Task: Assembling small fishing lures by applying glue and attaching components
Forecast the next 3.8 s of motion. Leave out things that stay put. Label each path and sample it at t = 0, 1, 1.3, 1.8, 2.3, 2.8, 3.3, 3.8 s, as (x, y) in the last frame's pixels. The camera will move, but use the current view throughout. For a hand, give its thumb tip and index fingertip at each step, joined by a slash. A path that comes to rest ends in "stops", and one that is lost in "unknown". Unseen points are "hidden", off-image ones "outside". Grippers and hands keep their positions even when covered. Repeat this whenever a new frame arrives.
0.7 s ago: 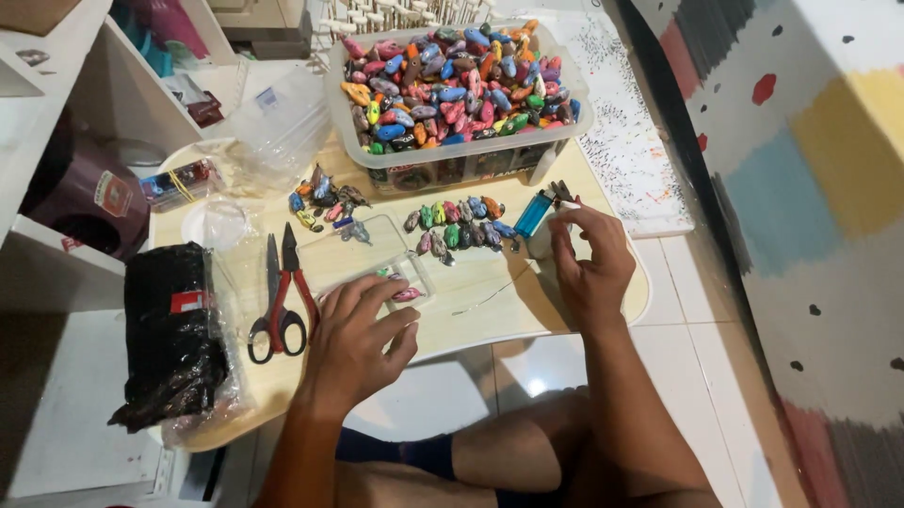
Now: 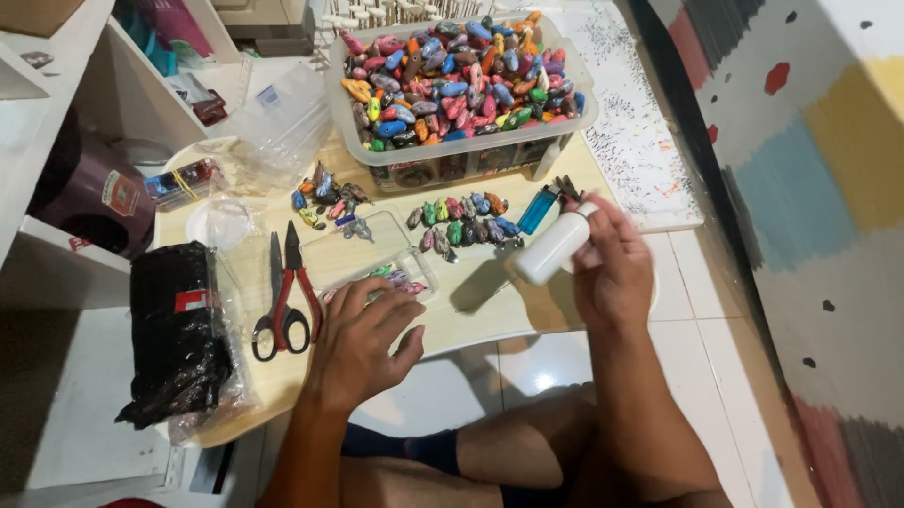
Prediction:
left hand: (417, 321)/(422, 308) (417, 323)/(421, 286) (378, 299)/(380, 270) (342, 286)/(341, 257) (332, 288)/(330, 256) (330, 288)/(327, 256) (338, 285)/(332, 253) (326, 290)/(326, 257)
right hand: (598, 217)/(594, 198) (558, 229)/(582, 212) (533, 248)/(554, 239) (447, 310)/(443, 262) (439, 318)/(431, 256) (445, 313)/(446, 254) (452, 305)/(454, 250) (456, 305)/(461, 252)

